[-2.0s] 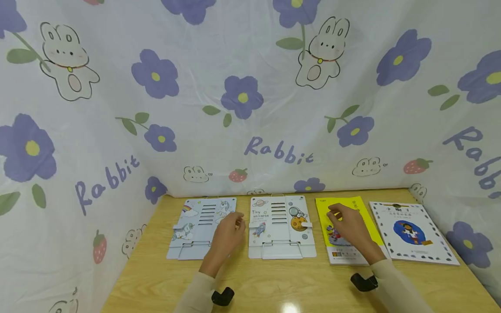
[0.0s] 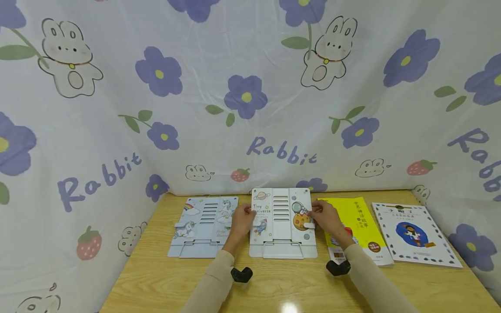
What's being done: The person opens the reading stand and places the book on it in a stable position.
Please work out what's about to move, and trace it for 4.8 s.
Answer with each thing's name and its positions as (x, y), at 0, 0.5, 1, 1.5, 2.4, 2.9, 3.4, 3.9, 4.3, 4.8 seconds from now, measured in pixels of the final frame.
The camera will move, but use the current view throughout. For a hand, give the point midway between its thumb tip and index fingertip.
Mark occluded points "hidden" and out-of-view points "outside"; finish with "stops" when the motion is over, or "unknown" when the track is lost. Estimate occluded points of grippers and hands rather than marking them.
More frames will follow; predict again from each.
white space-themed reading stand: (282, 219) (282, 216) (281, 214) (276, 211) (267, 209) (264, 209) (260, 207) stops
left hand: (247, 207) (247, 203) (246, 197) (244, 191) (244, 183) (248, 180) (251, 176) (250, 180) (246, 194) (250, 206)
right hand: (302, 207) (304, 208) (303, 211) (296, 216) (279, 224) (267, 229) (253, 227) (250, 225) (248, 225) (246, 223)

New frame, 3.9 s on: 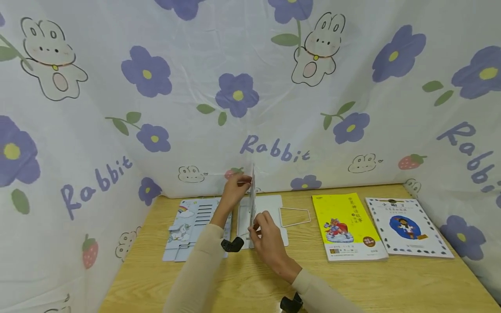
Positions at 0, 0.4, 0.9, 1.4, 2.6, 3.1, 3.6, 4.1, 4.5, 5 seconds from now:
left hand: (244, 180) (240, 195) (244, 207) (247, 207) (246, 209) (247, 208) (247, 208) (247, 209) (248, 210) (252, 211)
right hand: (245, 226) (244, 226) (241, 224) (242, 225) (301, 219) (299, 218) (289, 206) (270, 211) (265, 221) (265, 221)

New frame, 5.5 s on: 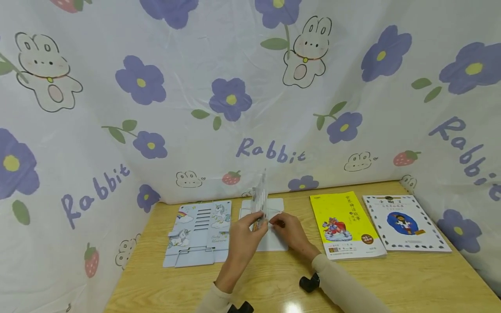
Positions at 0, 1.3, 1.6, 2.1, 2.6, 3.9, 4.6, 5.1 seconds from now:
white space-themed reading stand: (261, 209) (260, 210) (260, 210) (260, 210) (261, 210) (263, 213) (268, 215) (271, 213)
left hand: (258, 215) (248, 202) (247, 193) (250, 183) (255, 177) (252, 182) (246, 187) (241, 189)
right hand: (265, 222) (263, 230) (258, 236) (252, 235) (249, 234) (265, 238) (279, 231) (288, 224)

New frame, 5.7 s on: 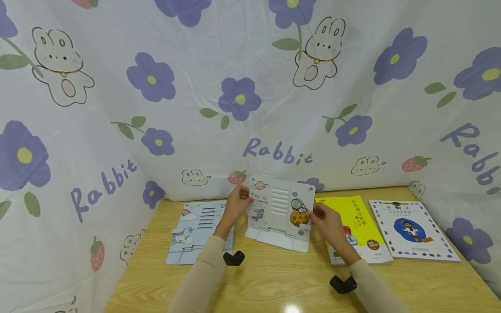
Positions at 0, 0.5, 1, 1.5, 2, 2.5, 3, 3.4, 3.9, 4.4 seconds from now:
white space-themed reading stand: (279, 211) (280, 207) (279, 204) (277, 203) (277, 203) (271, 202) stops
left hand: (245, 194) (244, 194) (244, 193) (244, 191) (243, 191) (245, 188) (280, 207) (303, 224) (315, 237) (319, 238)
right hand: (301, 210) (301, 201) (300, 195) (300, 194) (299, 195) (312, 196) (341, 199) (358, 207) (365, 219) (363, 222)

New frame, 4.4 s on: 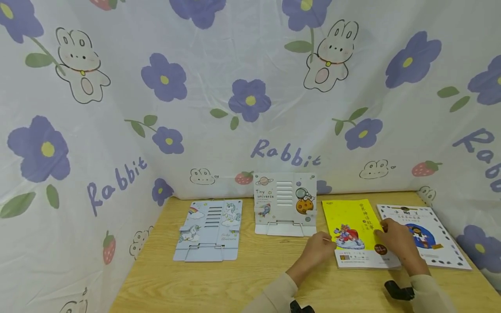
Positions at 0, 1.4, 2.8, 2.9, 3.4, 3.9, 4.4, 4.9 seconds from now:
yellow book: (359, 231) (352, 232) (351, 214) (349, 212) (335, 193) (325, 189) (314, 184) (303, 181)
left hand: (325, 241) (321, 235) (321, 216) (319, 214) (302, 199) (290, 192) (279, 188) (268, 185)
right hand: (370, 226) (365, 231) (361, 220) (360, 218) (351, 216) (339, 212) (328, 209) (316, 204)

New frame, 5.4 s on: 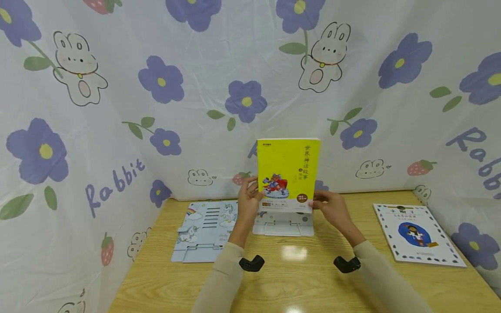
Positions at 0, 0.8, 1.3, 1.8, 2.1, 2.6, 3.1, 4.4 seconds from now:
yellow book: (287, 177) (281, 178) (281, 180) (283, 182) (282, 182) (283, 187) (282, 189) (282, 191)
left hand: (255, 183) (250, 184) (252, 186) (252, 188) (252, 189) (253, 192) (253, 194) (250, 197)

